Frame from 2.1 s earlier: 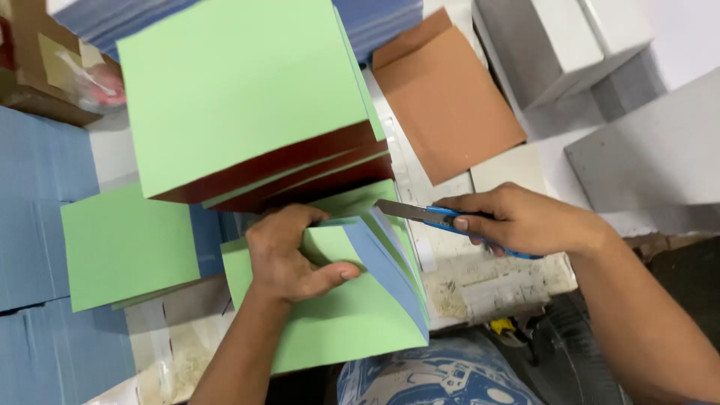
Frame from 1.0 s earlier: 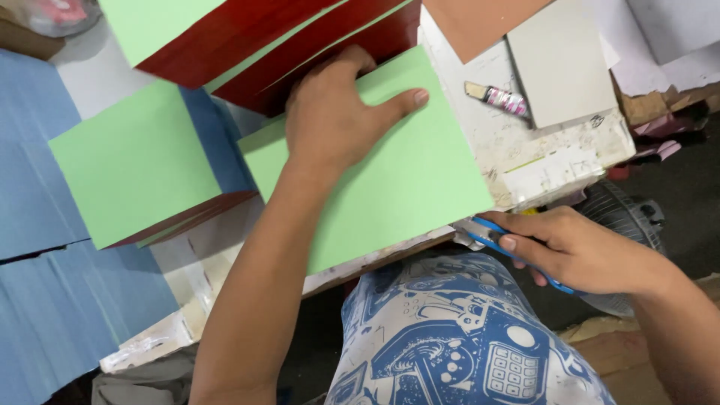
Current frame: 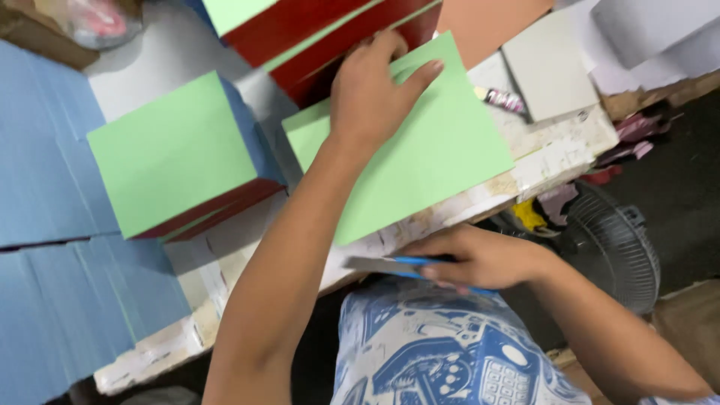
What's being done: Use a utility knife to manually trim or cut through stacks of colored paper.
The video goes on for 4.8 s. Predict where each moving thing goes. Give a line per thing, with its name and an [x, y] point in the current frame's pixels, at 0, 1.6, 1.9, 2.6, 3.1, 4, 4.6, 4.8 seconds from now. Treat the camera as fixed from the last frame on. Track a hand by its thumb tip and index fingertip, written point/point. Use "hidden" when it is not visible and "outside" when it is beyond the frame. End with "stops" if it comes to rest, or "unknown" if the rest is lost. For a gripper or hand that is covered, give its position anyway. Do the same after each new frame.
blue utility knife: [416, 269] hidden hidden [498, 188] [498, 188] [518, 130] [555, 116] [555, 116]
stack of green-covered paper pads: [405, 146] [409, 136] [418, 143] [149, 118] [170, 112] [152, 148] stops
stack of green-covered paper pads: hidden [394, 108] [394, 108] [394, 108] [394, 108] [412, 120] [410, 127] [427, 143]
right hand: [437, 273]/[415, 263] [496, 118]/[481, 79] [483, 113]/[483, 81] [266, 51]/[261, 53] [228, 50]/[245, 72] [514, 142]/[511, 106] [502, 124]/[479, 106] [525, 147]/[502, 128]

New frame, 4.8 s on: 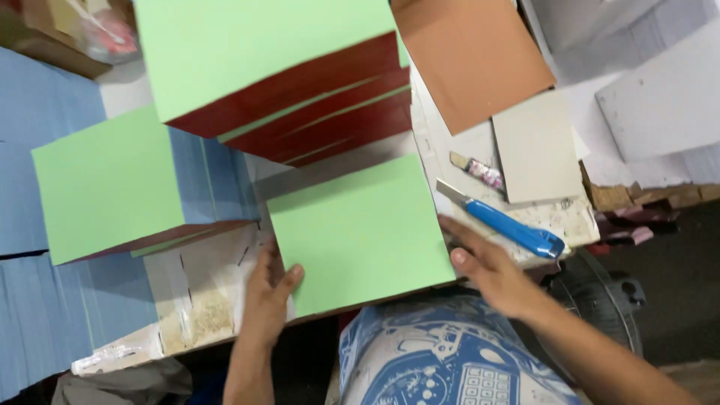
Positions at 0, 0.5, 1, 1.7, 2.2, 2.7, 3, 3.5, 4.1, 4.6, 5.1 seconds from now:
blue utility knife: [501, 222] [493, 217] [493, 202] [460, 189] [467, 185] [472, 189] [472, 189] [472, 189] [472, 189] [472, 189] [503, 228]
stack of green-covered paper pads: [362, 236] [360, 238] [364, 253] [370, 261] [361, 277] [369, 272] [385, 262] [380, 257] [368, 275] [351, 268] [340, 278]
white paper strip: hidden hidden hidden hidden hidden [700, 381] [684, 348] [675, 296] hidden hidden hidden
left hand: [296, 267]/[280, 244] [363, 237]/[343, 204] [354, 254]/[338, 220] [360, 241]/[344, 206] [360, 244]/[342, 205] [366, 235]/[351, 208] [359, 226]/[343, 210] [352, 229]/[336, 200] [357, 239]/[339, 212] [325, 288]/[328, 291] [338, 265]/[320, 244]
right hand: [455, 256]/[446, 226] [508, 244]/[506, 208] [515, 222]/[499, 192] [436, 224]/[458, 222] [476, 229]/[484, 222] outside outside outside/[716, 295] [576, 289]/[575, 281] [558, 263]/[576, 244] [518, 241]/[491, 214]

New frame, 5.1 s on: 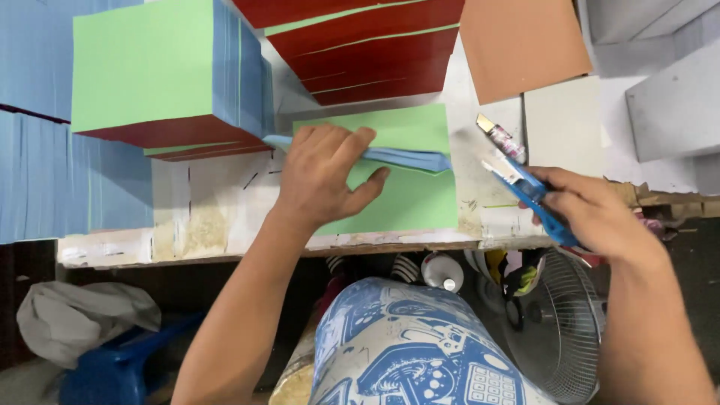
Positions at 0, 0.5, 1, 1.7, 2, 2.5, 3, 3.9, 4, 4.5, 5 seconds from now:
blue utility knife: [529, 195] [512, 229] [488, 258] [375, 268] [353, 275] [513, 285] [518, 181] [511, 231] [508, 236] [469, 254] [385, 260]
stack of green-covered paper pads: [377, 171] [382, 165] [387, 164] [392, 166] [399, 160] [393, 159] [392, 162] [398, 172] [392, 169] [392, 157] [393, 160]
left hand: [374, 167]/[364, 138] [416, 143]/[379, 111] [423, 146]/[383, 106] [427, 143]/[392, 102] [431, 140]/[398, 104] [428, 140]/[375, 120] [421, 148]/[376, 120] [412, 144]/[376, 113] [415, 143]/[387, 104] [428, 140]/[384, 112] [426, 136]/[386, 106]
right hand: [546, 196]/[525, 168] [515, 245]/[509, 230] [492, 271]/[490, 247] [364, 281]/[367, 254] [345, 288]/[349, 260] [524, 297]/[507, 266] [534, 190]/[528, 171] [514, 231]/[497, 217] [510, 240]/[501, 226] [471, 261]/[464, 237] [378, 265]/[383, 263]

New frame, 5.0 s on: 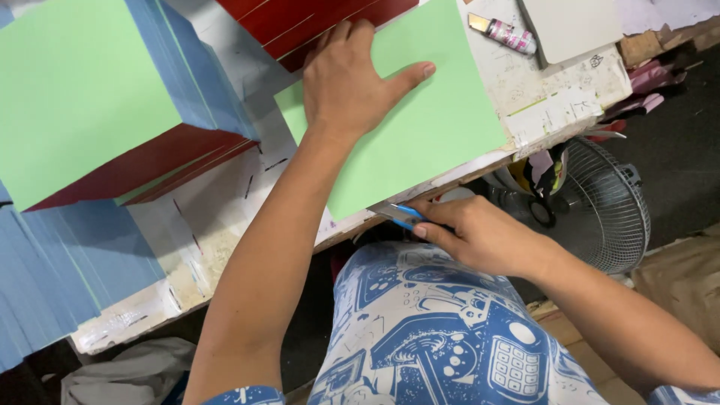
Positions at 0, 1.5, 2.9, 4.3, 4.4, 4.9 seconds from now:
blue utility knife: [414, 219] [560, 69] [473, 197] [576, 128] [570, 92] [527, 87]
stack of green-covered paper pads: [396, 110] [410, 121] [397, 111] [404, 110] [404, 111] [417, 108]
left hand: [429, 70]/[369, 47] [428, 80]/[372, 63] [436, 78]/[378, 51] [441, 78]/[373, 63] [438, 79]/[369, 64] [430, 81]/[385, 48]
right hand: [417, 232]/[419, 226] [574, 75]/[550, 49] [479, 208]/[478, 202] [591, 135]/[562, 110] [584, 98]/[560, 75] [536, 90]/[514, 78]

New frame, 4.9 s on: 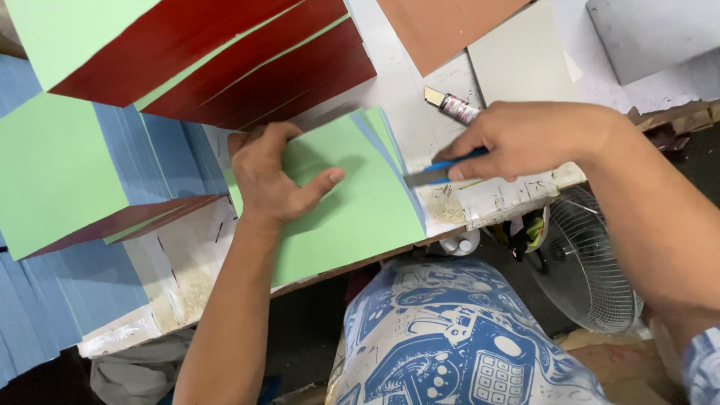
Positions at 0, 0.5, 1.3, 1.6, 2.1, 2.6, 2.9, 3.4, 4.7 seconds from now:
blue utility knife: [452, 169] [477, 240] [360, 280] [323, 290] [373, 308] [511, 204] [476, 141] [471, 131] [449, 257]
stack of green-covered paper pads: [335, 197] [326, 195] [328, 183] [325, 180] [330, 183] [337, 193] [336, 203] [334, 200] [331, 190]
left hand: [345, 174]/[303, 144] [347, 159]/[307, 135] [352, 147]/[305, 139] [347, 145]/[305, 134] [356, 151]/[301, 146] [355, 157]/[307, 144] [352, 165]/[305, 146] [351, 169]/[308, 149] [357, 157]/[317, 141]
right hand: [456, 175]/[444, 157] [476, 258]/[482, 252] [360, 294]/[365, 284] [327, 305]/[331, 295] [384, 319]/[364, 293] [521, 211]/[503, 187] [487, 150]/[472, 127] [482, 139]/[466, 118] [445, 265]/[435, 235]

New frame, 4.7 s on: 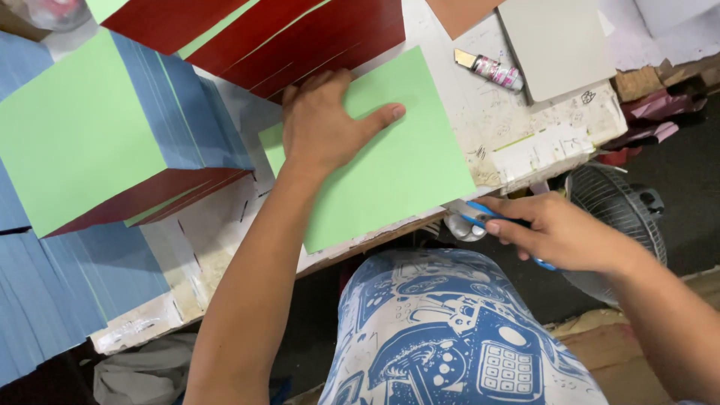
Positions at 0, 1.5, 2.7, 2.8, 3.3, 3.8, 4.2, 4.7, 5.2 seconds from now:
blue utility knife: [491, 223] [542, 237] [504, 88] [502, 91] [506, 86] [511, 80] [495, 87] [481, 97] [519, 184]
stack of green-covered paper pads: [371, 152] [368, 147] [386, 156] [385, 156] [371, 175] [374, 154] [385, 151] [366, 175] [391, 144]
left hand: [402, 116]/[356, 101] [405, 97]/[351, 104] [404, 116]/[352, 98] [405, 114]/[353, 96] [388, 128]/[343, 107] [398, 104]/[352, 79] [396, 110]/[350, 97] [370, 123]/[344, 95] [394, 104]/[358, 81]
right hand: [488, 229]/[474, 202] [551, 252]/[520, 226] [510, 93]/[493, 83] [507, 96]/[486, 85] [516, 103]/[504, 87] [516, 92]/[505, 82] [503, 99]/[485, 81] [497, 110]/[479, 98] [524, 202]/[501, 190]

